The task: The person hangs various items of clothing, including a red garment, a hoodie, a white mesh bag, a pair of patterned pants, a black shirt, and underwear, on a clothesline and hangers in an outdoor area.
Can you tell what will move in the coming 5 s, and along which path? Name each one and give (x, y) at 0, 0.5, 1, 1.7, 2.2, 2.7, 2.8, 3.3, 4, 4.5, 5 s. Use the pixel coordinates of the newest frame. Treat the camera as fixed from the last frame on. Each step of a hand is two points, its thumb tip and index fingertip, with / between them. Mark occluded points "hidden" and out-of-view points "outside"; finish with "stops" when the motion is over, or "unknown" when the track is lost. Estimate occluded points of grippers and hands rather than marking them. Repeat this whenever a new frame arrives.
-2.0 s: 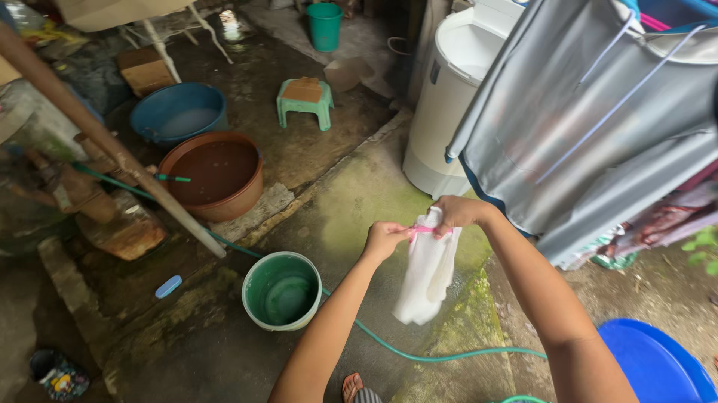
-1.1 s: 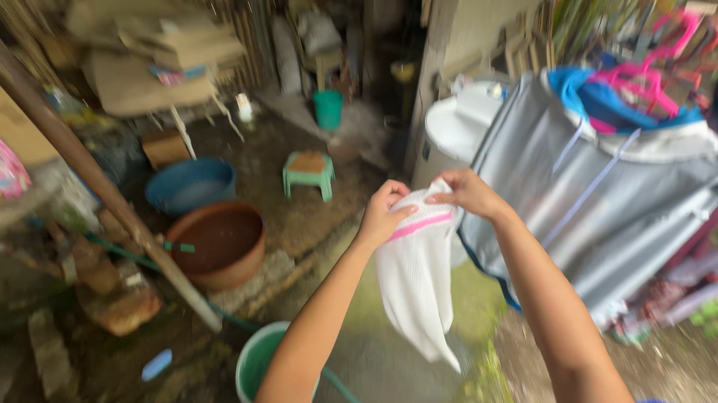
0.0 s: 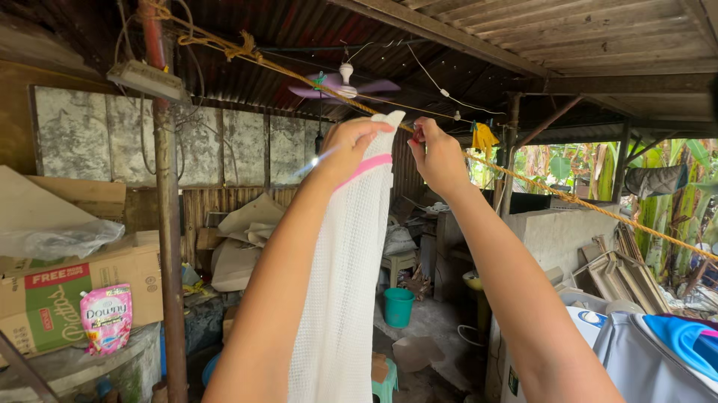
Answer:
white mesh laundry bag with pink zipper: (342, 269) (393, 264) (370, 264) (398, 298) (398, 298) hidden hidden hidden hidden hidden hidden
red clothespin: (417, 134) (428, 140) (399, 137) (406, 114) hidden hidden hidden hidden hidden hidden hidden
left hand: (374, 135)/(388, 129) (395, 129)/(403, 124) (387, 130)/(386, 129) (395, 136)/(395, 109) (555, 394)/(551, 351) outside unknown
right hand: (410, 143)/(416, 127) (435, 131)/(432, 128) (400, 124)/(399, 128) (427, 154)/(446, 116) outside unknown

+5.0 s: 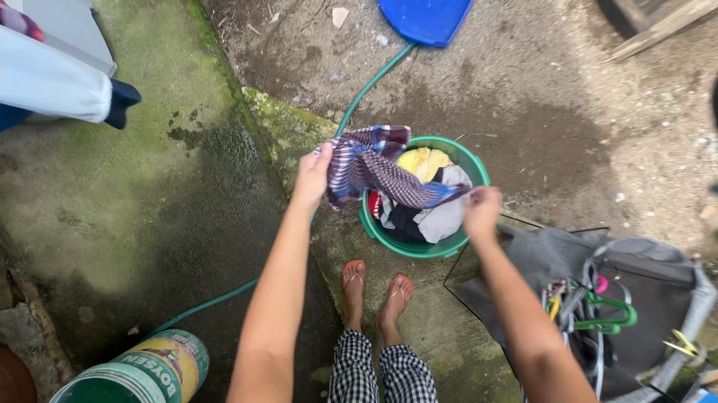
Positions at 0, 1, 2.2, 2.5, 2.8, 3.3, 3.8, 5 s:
purple and blue plaid cloth: (376, 168) (379, 174) outside outside outside hidden hidden hidden
black underwear with gray waistband: (406, 221) (419, 205) (59, 41) hidden hidden hidden hidden hidden
left hand: (328, 145)/(343, 159) (390, 187)/(374, 165) unknown
right hand: (467, 201)/(474, 194) (439, 198)/(450, 200) unknown

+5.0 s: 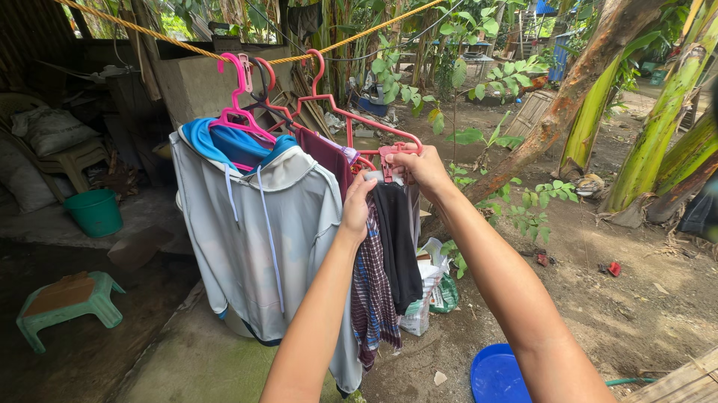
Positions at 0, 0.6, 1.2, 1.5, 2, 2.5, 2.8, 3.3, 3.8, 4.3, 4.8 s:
purple and blue plaid cloth: (374, 291) (376, 324) outside outside outside outside outside outside outside outside (394, 389)
black underwear with gray waistband: (397, 241) (370, 236) stops
beige clip hanger: hidden hidden hidden hidden hidden outside outside outside outside outside (493, 360)
left hand: (375, 182)/(378, 182) (403, 241)/(402, 224) outside outside outside outside outside outside outside outside (403, 310)/(391, 305)
right hand: (391, 156)/(390, 151) (398, 263)/(390, 244) outside outside outside outside outside outside outside outside (506, 349)/(520, 345)

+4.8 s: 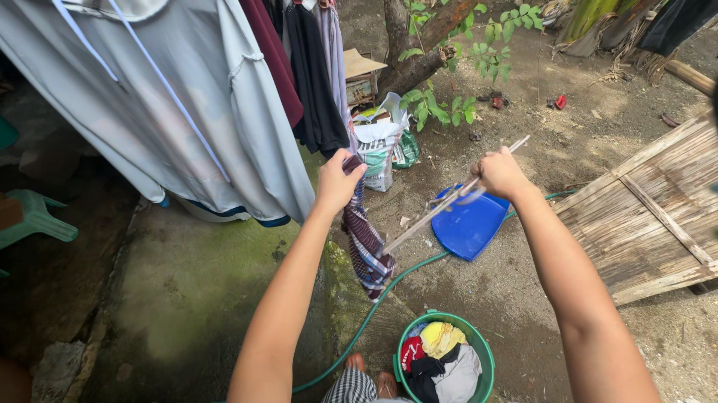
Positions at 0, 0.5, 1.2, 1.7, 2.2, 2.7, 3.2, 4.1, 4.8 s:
purple and blue plaid cloth: (365, 241) (373, 166) (392, 112) (363, 103) (332, 75) (362, 58) (359, 15) (345, 70) (371, 69)
beige clip hanger: (454, 198) (490, 147) (409, 66) (341, 48) (277, 22) outside outside outside outside
left hand: (365, 167)/(352, 164) (384, 115)/(378, 110) (377, 56)/(370, 52) (330, 33)/(320, 34) (288, 5)/(274, 4) outside outside outside outside
right hand: (466, 187)/(480, 181) (478, 151)/(496, 145) (416, 69)/(420, 74) (333, 47)/(325, 49) (273, 28)/(263, 32) outside outside outside outside

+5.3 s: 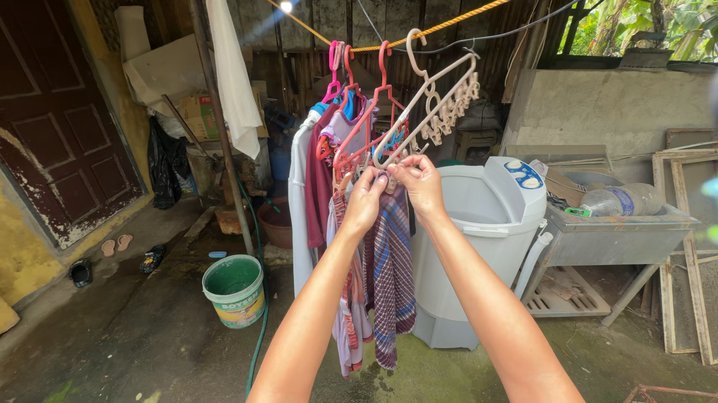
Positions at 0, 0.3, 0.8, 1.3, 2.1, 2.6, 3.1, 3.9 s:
purple and blue plaid cloth: (392, 269) (380, 275) (414, 246) stops
beige clip hanger: (432, 110) (433, 145) stops
left hand: (386, 173)/(391, 178) (374, 202)/(376, 179) (249, 314)/(249, 288) outside outside outside outside (332, 392)/(337, 387)
right hand: (395, 168)/(404, 164) (393, 180)/(402, 172) (278, 312)/(281, 299) outside outside outside outside outside

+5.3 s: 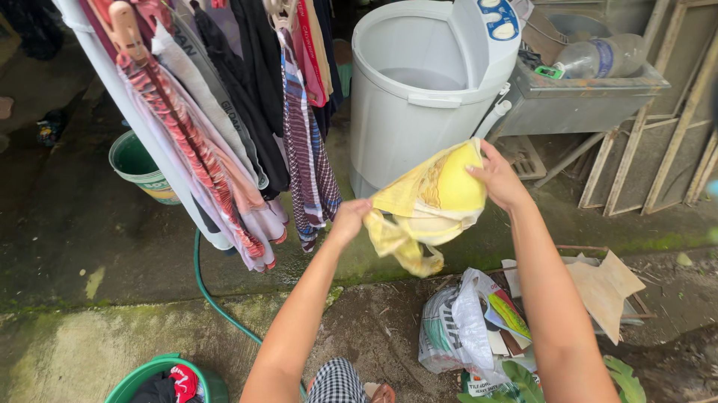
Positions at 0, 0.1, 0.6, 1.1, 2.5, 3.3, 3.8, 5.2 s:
beige clip hanger: (280, 11) (280, 11) (280, 11) (280, 11) (280, 11) (280, 11) outside outside
yellow bra: (432, 199) (425, 193) (426, 158) (433, 192) (404, 172) (418, 85) (396, 27) (426, 91)
left hand: (370, 204)/(376, 203) (356, 180)/(368, 179) (356, 164)/(367, 175) (384, 215)/(378, 204) (382, 140)/(383, 144) (388, 22)/(368, 30) outside (357, 27)/(351, 28)
right hand: (475, 161)/(471, 140) (467, 182)/(475, 153) (481, 143)/(465, 132) (480, 127)/(473, 123) (399, 136)/(405, 141) outside outside outside

